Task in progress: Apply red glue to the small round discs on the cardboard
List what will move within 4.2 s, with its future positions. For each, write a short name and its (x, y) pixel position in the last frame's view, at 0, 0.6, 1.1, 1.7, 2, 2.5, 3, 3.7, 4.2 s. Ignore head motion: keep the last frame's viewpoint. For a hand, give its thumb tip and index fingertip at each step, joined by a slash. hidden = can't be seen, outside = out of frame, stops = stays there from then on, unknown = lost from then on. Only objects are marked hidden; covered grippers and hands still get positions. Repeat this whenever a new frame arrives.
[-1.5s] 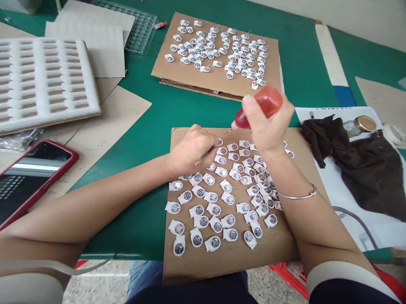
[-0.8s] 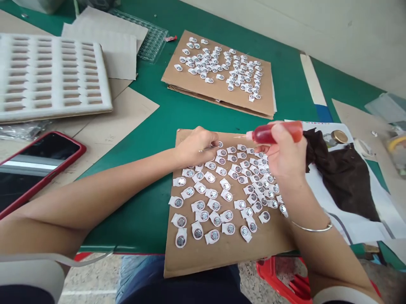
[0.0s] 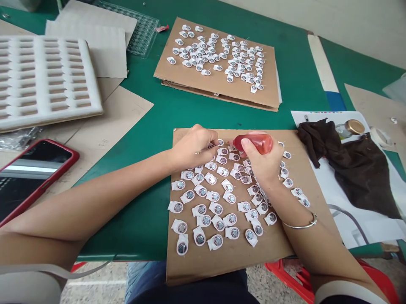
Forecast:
thin metal tweezers: (206, 149) (206, 149) (206, 150) (206, 150) (206, 149) (206, 148) (206, 147) (203, 141) (201, 137)
right hand: (243, 140)/(248, 135) (242, 141)/(247, 135) (240, 143)/(247, 137) (239, 145)/(246, 138) (239, 145)/(246, 138) (240, 146)/(246, 138) (240, 146)/(245, 139) stops

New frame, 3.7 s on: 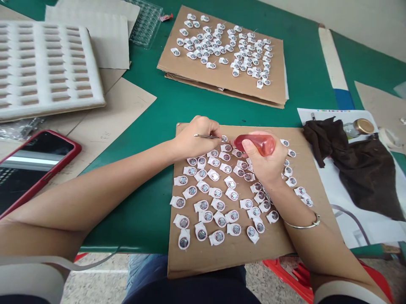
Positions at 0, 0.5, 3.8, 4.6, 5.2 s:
red glue squeeze bottle: (255, 144) (253, 145) hidden (388, 136) outside
thin metal tweezers: (207, 136) (205, 132) hidden (150, 115) (150, 115)

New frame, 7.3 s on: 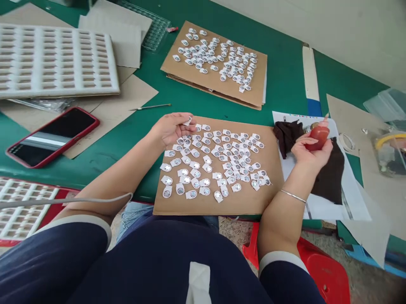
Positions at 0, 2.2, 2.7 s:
thin metal tweezers: (151, 106) (151, 106) (157, 112)
left hand: (189, 118)/(193, 116) (183, 119)/(185, 122) (151, 115)/(152, 113)

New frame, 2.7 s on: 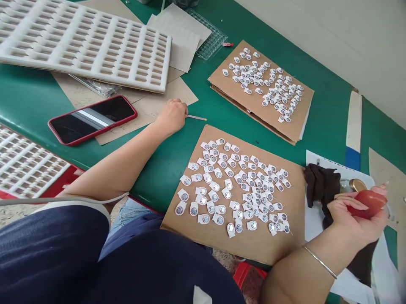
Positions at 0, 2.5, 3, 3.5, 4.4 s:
red glue squeeze bottle: (368, 203) hidden hidden (357, 194) (379, 196)
thin metal tweezers: (192, 117) (220, 124) (222, 126) (222, 123) (205, 109)
small round disc on white tab: (220, 142) (220, 142) (220, 142) (220, 142) (224, 128)
left hand: (186, 119)/(188, 118) (227, 134)/(223, 141) (227, 134)/(219, 140) (226, 131)/(223, 135) (229, 132)/(223, 131)

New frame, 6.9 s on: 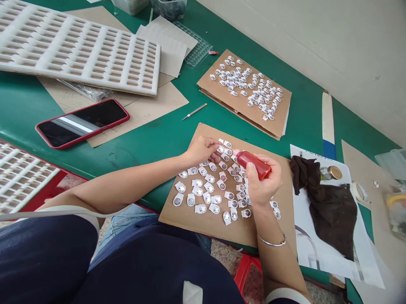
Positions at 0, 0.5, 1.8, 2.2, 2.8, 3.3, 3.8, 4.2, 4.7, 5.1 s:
red glue squeeze bottle: (253, 165) (249, 166) (244, 166) (244, 166) (244, 166) (244, 166) (244, 166) (244, 167) (246, 166) (248, 166)
right hand: (248, 165)/(259, 158) (243, 165)/(254, 158) (238, 166)/(249, 160) (237, 166)/(248, 160) (237, 166)/(248, 161) (238, 165)/(248, 160) (239, 166)/(248, 160) (238, 165)/(247, 160) (239, 165)/(250, 160) (243, 165)/(254, 160)

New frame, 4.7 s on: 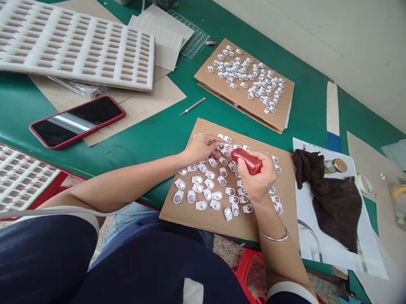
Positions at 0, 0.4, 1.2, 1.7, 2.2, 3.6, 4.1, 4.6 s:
red glue squeeze bottle: (246, 161) (249, 161) (311, 153) (357, 188) (351, 186) (346, 182) stops
small round disc on white tab: (221, 147) (221, 146) (206, 125) (207, 128) hidden (204, 124) stops
small round disc on white tab: hidden hidden hidden hidden hidden hidden (246, 169) (234, 148)
left hand: (221, 143)/(224, 142) (221, 143)/(224, 143) (206, 123)/(208, 123) (205, 127)/(205, 124) (210, 134)/(211, 133) (243, 170)/(240, 169) (244, 172)/(244, 169) (235, 151)/(236, 151)
right hand: (240, 161)/(250, 155) (243, 161)/(254, 155) (333, 154)/(318, 149) (323, 190)/(330, 198) (324, 184)/(320, 194) (357, 189)/(353, 183) unknown

